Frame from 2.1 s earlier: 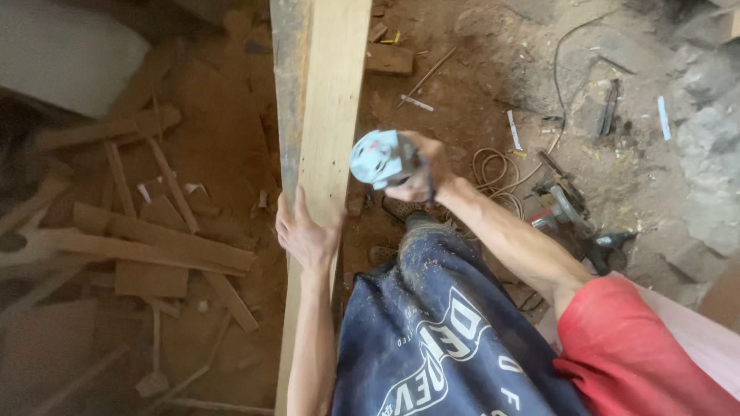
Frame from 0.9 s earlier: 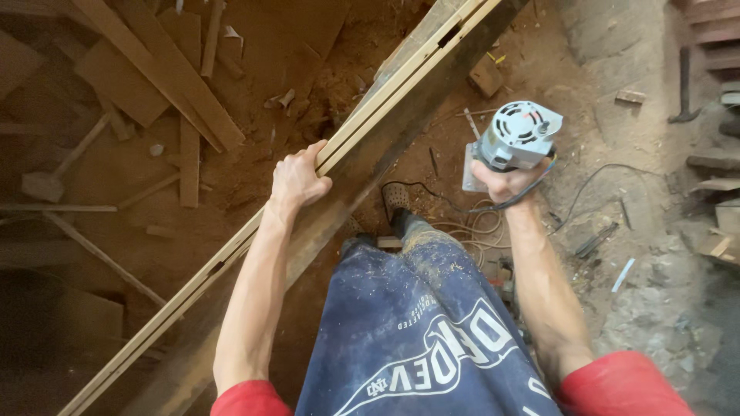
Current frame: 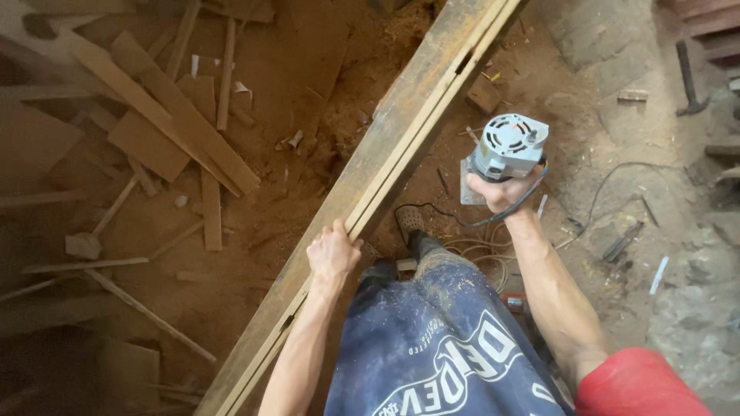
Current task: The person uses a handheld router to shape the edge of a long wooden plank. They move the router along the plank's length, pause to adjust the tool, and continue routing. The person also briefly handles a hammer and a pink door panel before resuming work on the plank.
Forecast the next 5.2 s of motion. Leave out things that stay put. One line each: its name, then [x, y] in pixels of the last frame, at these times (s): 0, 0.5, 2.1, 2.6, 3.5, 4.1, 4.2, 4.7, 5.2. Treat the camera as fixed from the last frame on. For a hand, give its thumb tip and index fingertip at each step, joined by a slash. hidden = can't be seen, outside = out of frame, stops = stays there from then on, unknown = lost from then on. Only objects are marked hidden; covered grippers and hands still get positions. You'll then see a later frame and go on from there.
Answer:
handheld trim router: [505, 154] [512, 144] hidden outside outside outside outside outside outside
long grooved wooden plank: [364, 208] [350, 223] outside stops
left hand: [361, 241]/[339, 227] [370, 236]/[342, 218] [360, 390]/[360, 387] [360, 409]/[362, 405] outside outside outside outside outside
right hand: [472, 175]/[492, 144] [477, 172]/[508, 129] unknown

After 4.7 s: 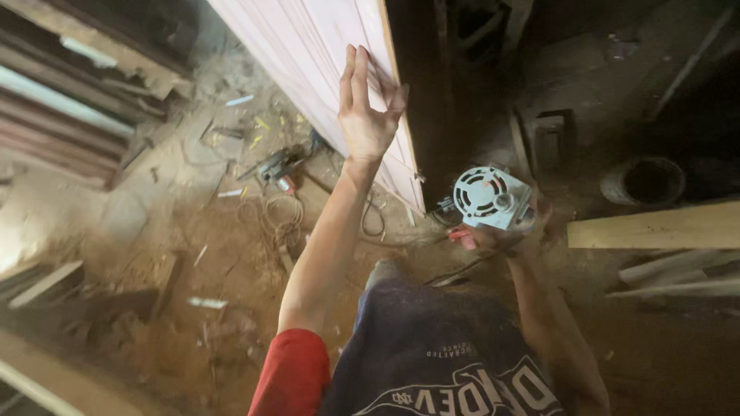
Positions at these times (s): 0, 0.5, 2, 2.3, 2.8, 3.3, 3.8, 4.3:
handheld trim router: [491, 200] [544, 197] [493, 209] [426, 211] [329, 233] [332, 246] [375, 247] [427, 225]
pink paneled door: [324, 69] [327, 84] [347, 127] stops
left hand: [402, 85]/[359, 48] [405, 114]/[375, 92] [381, 245]/[375, 241] [353, 264]/[347, 260] [314, 313]/[310, 312] [331, 341]/[328, 342] [340, 341]/[335, 341] [354, 173]/[337, 162]
right hand: [455, 211]/[493, 166] [487, 208]/[541, 152] [472, 233]/[479, 203] [410, 235]/[408, 218] [325, 248]/[324, 215] [332, 259]/[324, 230] [377, 270]/[369, 241] [410, 253]/[410, 222]

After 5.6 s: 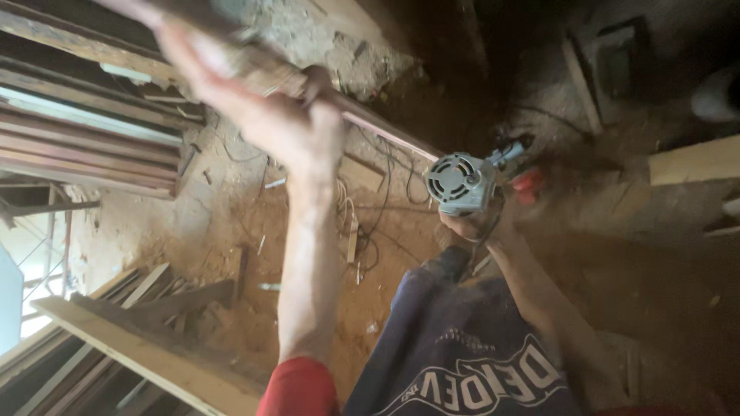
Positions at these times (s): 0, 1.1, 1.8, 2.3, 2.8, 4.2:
handheld trim router: [460, 185] [431, 219] [444, 202] [472, 186] [482, 173] [251, 290]
pink paneled door: [289, 75] [209, 173] [216, 66] outside outside [332, 101]
left hand: [305, 58]/[180, 41] [270, 209]/[273, 204] [293, 119]/[180, 113] outside outside [281, 377]/[278, 377]
right hand: [429, 201]/[448, 169] [405, 235]/[412, 208] [431, 230]/[430, 207] [455, 215]/[452, 201] [457, 203]/[459, 168] [264, 310]/[241, 288]

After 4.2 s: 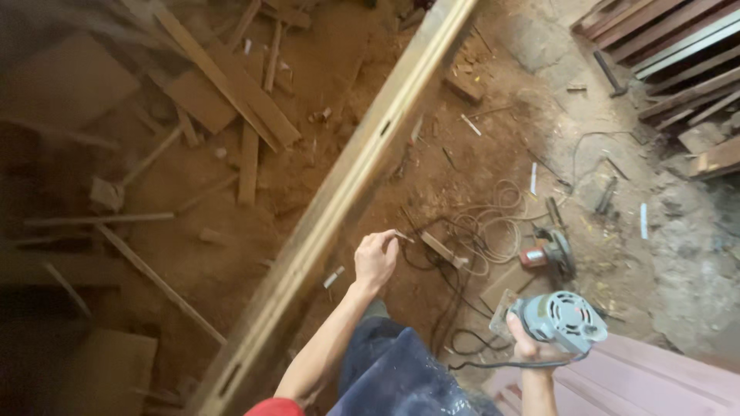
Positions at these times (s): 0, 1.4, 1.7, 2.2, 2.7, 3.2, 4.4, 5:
handheld trim router: [555, 321] [567, 0] [567, 6] outside outside outside [632, 3] outside
left hand: [394, 238]/[393, 230] [501, 9]/[506, 35] outside/[577, 18] outside outside outside outside/[631, 12] outside/[632, 1]
right hand: [514, 311]/[558, 299] [554, 1]/outside outside outside outside outside [631, 8]/[628, 23] outside/[621, 8]

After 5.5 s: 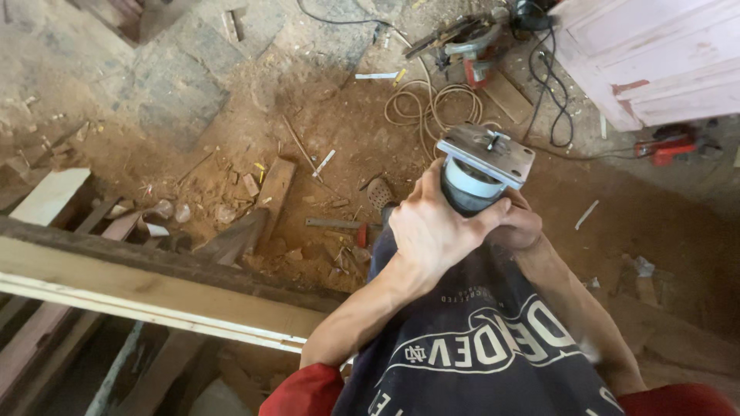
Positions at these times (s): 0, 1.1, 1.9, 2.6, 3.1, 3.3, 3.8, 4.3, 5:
handheld trim router: [476, 179] [506, 189] [594, 250] [523, 228] [649, 223] [700, 234] [684, 254] [589, 253] [385, 221]
left hand: [505, 201]/[439, 158] [538, 215]/[494, 171] [609, 237]/[583, 225] [526, 215]/[521, 214] [654, 208]/[642, 209] [704, 220]/[689, 218] [681, 252]/[669, 241] [586, 256]/[570, 243] [388, 218]/[380, 210]
right hand: [495, 211]/[468, 173] [509, 227]/[494, 196] [673, 247]/[664, 235] [640, 190]/[628, 187] [717, 201]/[708, 191] outside/[739, 202] [728, 164]/[717, 161] [664, 136]/[653, 130] [524, 80]/[522, 71]

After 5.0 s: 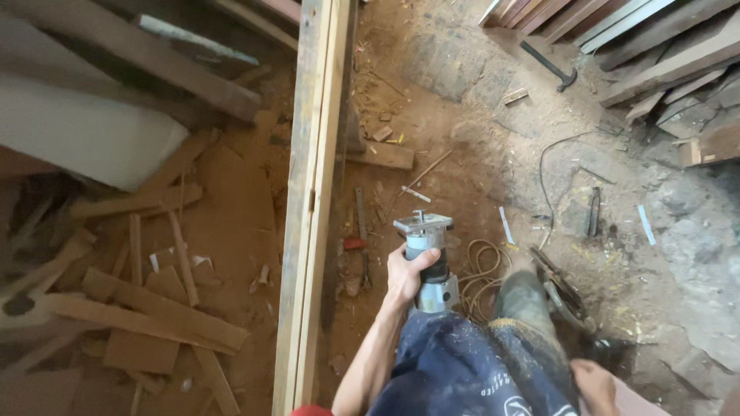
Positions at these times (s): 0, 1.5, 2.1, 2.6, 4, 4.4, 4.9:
handheld trim router: [427, 251] [503, 107] [494, 119] [433, 230] [419, 246] [423, 247] [426, 252]
claw hammer: [549, 66] [548, 85] [541, 75] [474, 137] [446, 163] [437, 155] [460, 170]
left hand: [435, 252]/[433, 245] [513, 100]/[498, 111] [507, 111]/[487, 120] [451, 234]/[424, 219] [423, 254]/[419, 233] [433, 259]/[425, 236] [435, 257]/[426, 231]
right hand: [562, 352]/[566, 349] [555, 85]/[553, 91] [548, 83]/[535, 83] [496, 142]/[474, 134] [459, 159]/[441, 151] [467, 156]/[448, 149] [479, 162]/[456, 152]

